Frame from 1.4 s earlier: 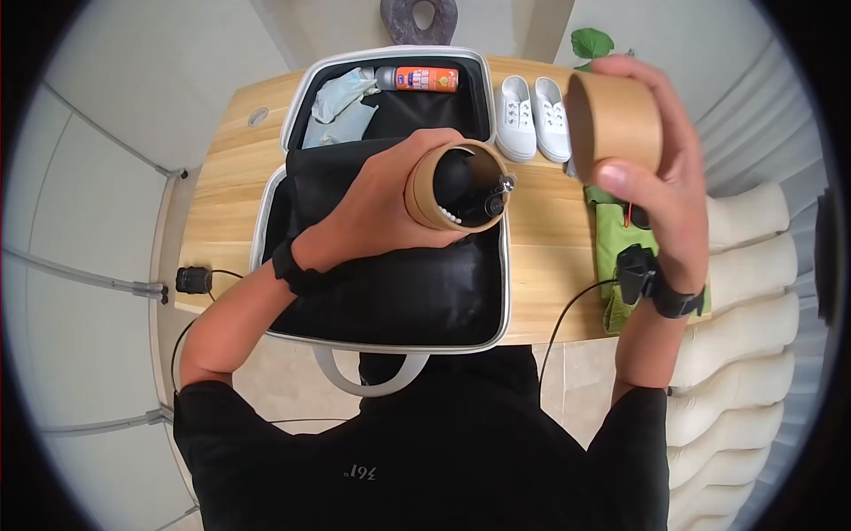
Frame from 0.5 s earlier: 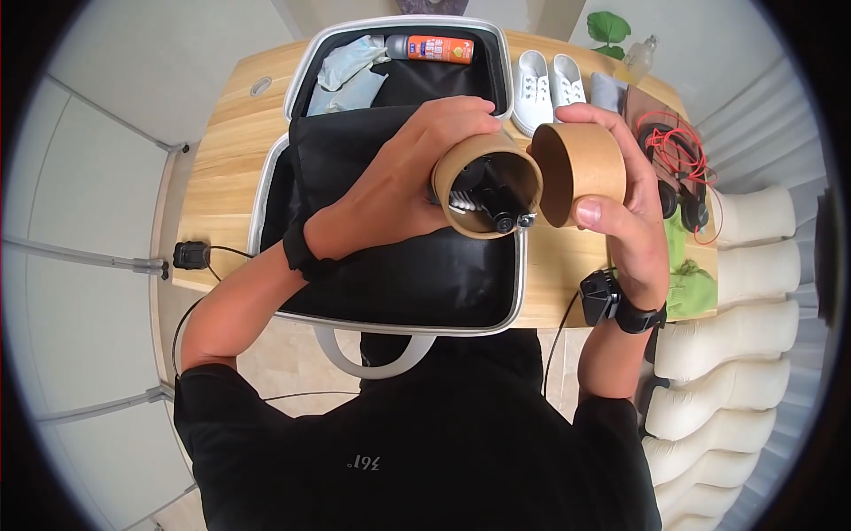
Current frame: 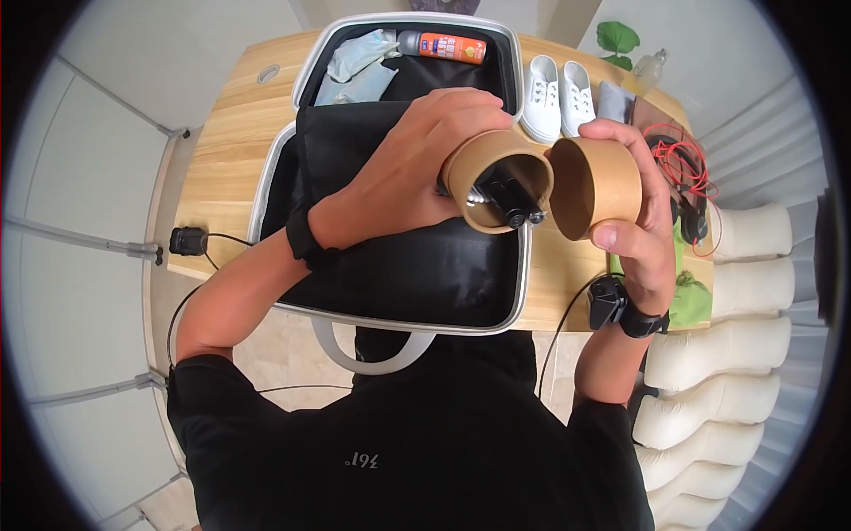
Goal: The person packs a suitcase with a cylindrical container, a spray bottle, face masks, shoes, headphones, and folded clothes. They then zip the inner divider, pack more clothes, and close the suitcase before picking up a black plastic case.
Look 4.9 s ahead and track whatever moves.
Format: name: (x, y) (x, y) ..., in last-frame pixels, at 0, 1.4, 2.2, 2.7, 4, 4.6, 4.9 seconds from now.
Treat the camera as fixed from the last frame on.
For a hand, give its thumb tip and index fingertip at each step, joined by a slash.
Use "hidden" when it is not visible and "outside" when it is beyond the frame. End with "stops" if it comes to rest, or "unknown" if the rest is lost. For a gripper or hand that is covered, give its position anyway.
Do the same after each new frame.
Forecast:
brown cardboard tube container: (495, 179) (458, 148) (487, 159) (481, 147) (300, 164) (272, 130) outside
brown cardboard lid: (594, 187) (530, 128) (638, 143) (589, 249) (485, 89) (451, 73) outside
left hand: (489, 193)/(510, 121) (468, 197)/(475, 124) (479, 183)/(496, 98) (476, 169)/(480, 69) (446, 180)/(436, 95) (439, 161)/(427, 65) (466, 120)/outside
right hand: (593, 233)/(582, 126) (497, 175)/(512, 62) (627, 181)/(645, 71) (578, 328)/(573, 186) (423, 131)/(438, 44) (391, 103)/(426, 27) outside

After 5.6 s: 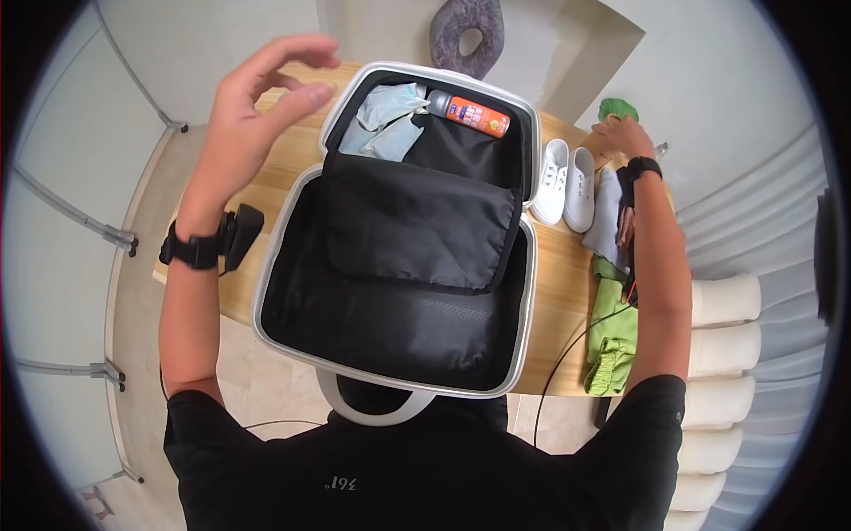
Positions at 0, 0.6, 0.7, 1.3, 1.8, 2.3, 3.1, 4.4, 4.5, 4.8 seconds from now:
orange and blue spray can: (469, 114) (454, 107) (452, 108) (463, 92) (505, 94) (513, 93) (585, 86) (584, 118) stops
light blue soft packet: (392, 106) (392, 106) (392, 106) (392, 106) (392, 106) (392, 106) (392, 106) (392, 106) (393, 134) (420, 115)
light blue soft packet: (395, 138) (395, 138) (395, 138) (395, 138) (395, 138) (395, 138) (395, 138) (395, 138) (421, 154) (454, 138)
left hand: (328, 85)/(337, 48) (280, 100)/(295, 110) (283, 102)/(294, 112) (293, 110)/(298, 122) (291, 110)/(296, 122) (294, 112)/(298, 125) stops
right hand: (596, 130)/(616, 129) (463, 122)/(470, 105) (458, 118)/(466, 95) (478, 78)/(476, 70) (525, 59)/(509, 70) (527, 63)/(520, 70) (578, 72)/(600, 77) (414, 161)/(386, 107) (415, 166)/(391, 120) (432, 137)/(425, 115)

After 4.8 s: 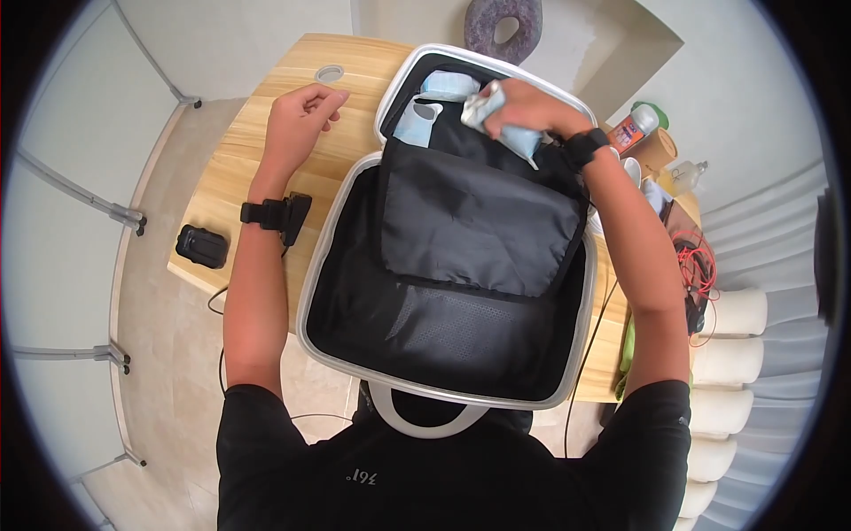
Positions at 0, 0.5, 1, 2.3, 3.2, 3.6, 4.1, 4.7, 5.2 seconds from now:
light blue soft packet: (484, 109) (557, 75) (581, 76) (551, 72) (582, 83) (595, 88) (611, 93) (629, 100) (619, 98)
light blue soft packet: (519, 138) (583, 113) (620, 139) (596, 103) (584, 85) (667, 113) (747, 216) (637, 98) (629, 97)
light blue soft packet: (416, 123) (416, 123) (416, 123) (416, 123) (416, 123) (416, 123) (459, 114) (606, 72) (549, 43)
left hand: (344, 94)/(340, 105) (525, 75)/(522, 24) (595, 126)/(575, 58) (570, 77)/(553, 88) (606, 100)/(608, 99) (485, 74)/(448, 77) (446, 135)/(463, 94) (588, 46)/(593, 36) (558, 55)/(545, 24)
right hand: (496, 134)/(484, 107) (608, 90)/(546, 21) (650, 115)/(632, 117) (645, 107)/(616, 84) (670, 108)/(627, 94) (737, 130)/(717, 103) unknown

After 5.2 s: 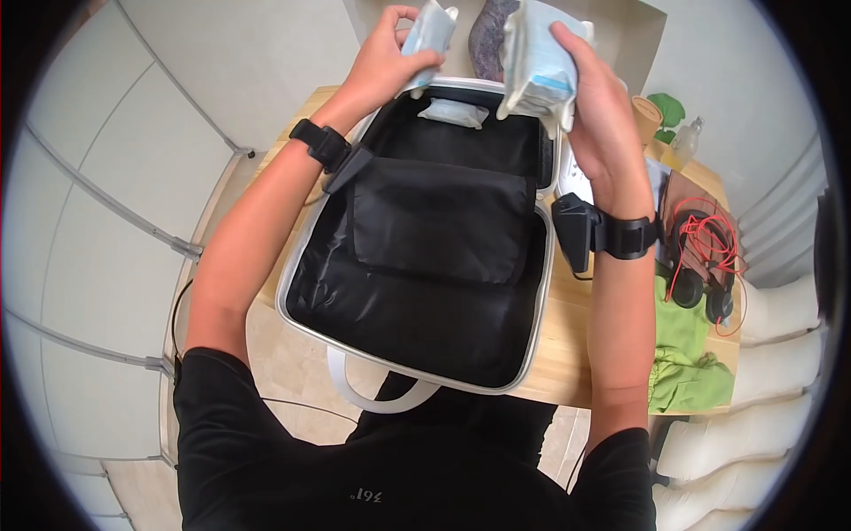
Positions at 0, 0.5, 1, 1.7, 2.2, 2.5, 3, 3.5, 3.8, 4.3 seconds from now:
light blue soft packet: (513, 64) hidden hidden hidden (407, 151) (410, 148) (410, 149) (399, 149) (393, 150) hidden
light blue soft packet: (547, 64) (542, 70) (438, 106) (410, 139) (408, 136) (409, 135) (410, 136) (400, 136) stops
light blue soft packet: (427, 45) (418, 153) (402, 159) stops
light blue soft packet: (453, 113) (453, 113) (453, 113) (453, 113) (420, 106) (433, 113) (407, 122) (393, 121) stops
left hand: (439, 51)/(432, 32) (398, 160)/(407, 147) (394, 161)/(397, 156) (393, 152)/(396, 132) (394, 150)/(389, 142) (393, 148)/(392, 135) (395, 150)/(387, 140) (392, 138)/(388, 140) (379, 128)/(366, 143) (388, 144)/(368, 153)
right hand: (560, 25)/(531, 30) (552, 52)/(536, 48) (423, 108)/(438, 70) (403, 147)/(416, 131) (409, 127)/(424, 127) (451, 126)/(457, 112) (413, 120)/(415, 123) (399, 166)/(404, 118) (394, 165)/(407, 118) (391, 165)/(408, 123)

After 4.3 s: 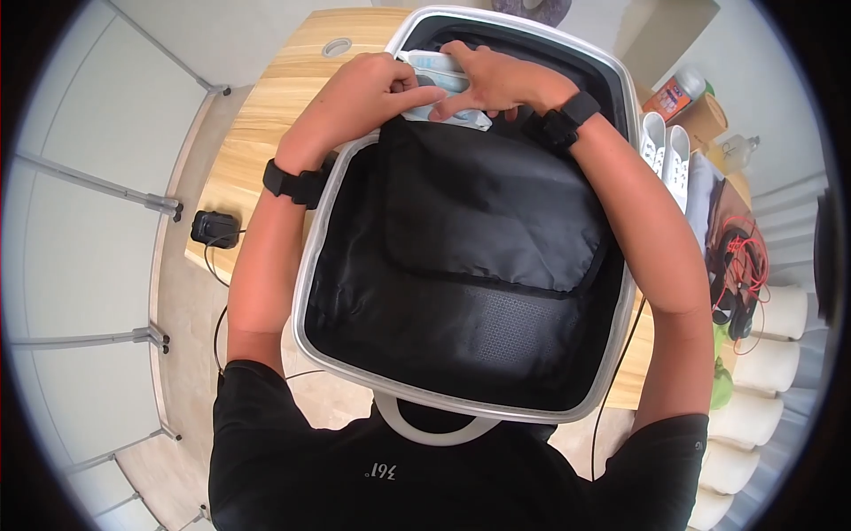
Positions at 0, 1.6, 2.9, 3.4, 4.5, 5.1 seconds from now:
brown cardboard tube container: (699, 119) (699, 119) (699, 119) (699, 119) (687, 43) (577, 82)
brown cardboard lid: (707, 112) (707, 112) (707, 112) (707, 112) (714, 57) hidden
orange and blue spray can: (673, 96) (673, 96) (468, 49) (461, 45) (477, 50) (502, 62)
light blue soft packet: hidden (455, 98) (454, 104) (455, 104) (438, 107) (438, 107)
light blue soft packet: (445, 82) (469, 78) (454, 81) (465, 81) (446, 88) (446, 88)
light blue soft packet: (449, 117) (447, 117) (446, 119) (444, 120) (430, 122) (430, 122)
light blue soft packet: (432, 62) (468, 62) (458, 63) (478, 61) (447, 67) (447, 67)
left hand: (436, 95)/(401, 102) (458, 85)/(454, 59) (448, 99)/(443, 74) (455, 90)/(444, 70) (487, 55)/(469, 41) (498, 72)/(507, 46)
right hand: (435, 122)/(449, 63) (694, 87)/(705, 64) (486, 69)/(489, 38) (488, 53)/(489, 40) (698, 61)/(705, 33) (594, 98)/(604, 64)

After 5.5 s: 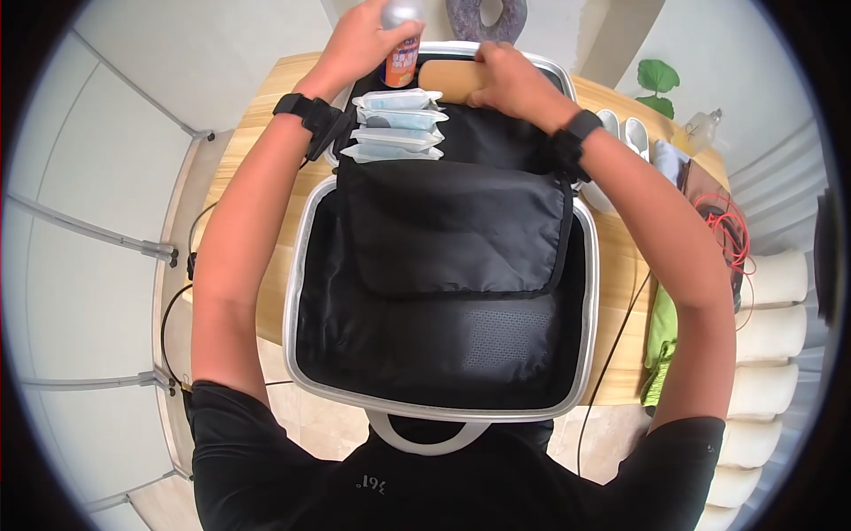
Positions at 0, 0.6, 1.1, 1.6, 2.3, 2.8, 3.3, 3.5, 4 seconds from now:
brown cardboard tube container: (457, 81) (401, 82) (399, 81) (411, 82) (417, 82) (420, 84) (425, 79) (427, 79) (419, 79)
orange and blue spray can: (402, 46) (376, 33) (343, 40) (466, 48) (465, 110) (474, 123) (452, 126) (446, 127) (444, 127)
left hand: (418, 21)/(401, 6) (378, 1)/outside (303, 14)/(321, 26) outside (432, 89)/(424, 66) (429, 87)/(429, 60) (428, 85)/(433, 60) (428, 82)/(427, 60) (418, 79)/(408, 69)
right hand: (475, 95)/(485, 63) (437, 80)/(428, 65) (425, 85)/(439, 69) (443, 31)/(457, 16) (486, 115)/(453, 91) (447, 124)/(483, 106) (438, 117)/(452, 136) (423, 123)/(453, 144) (433, 121)/(446, 147)

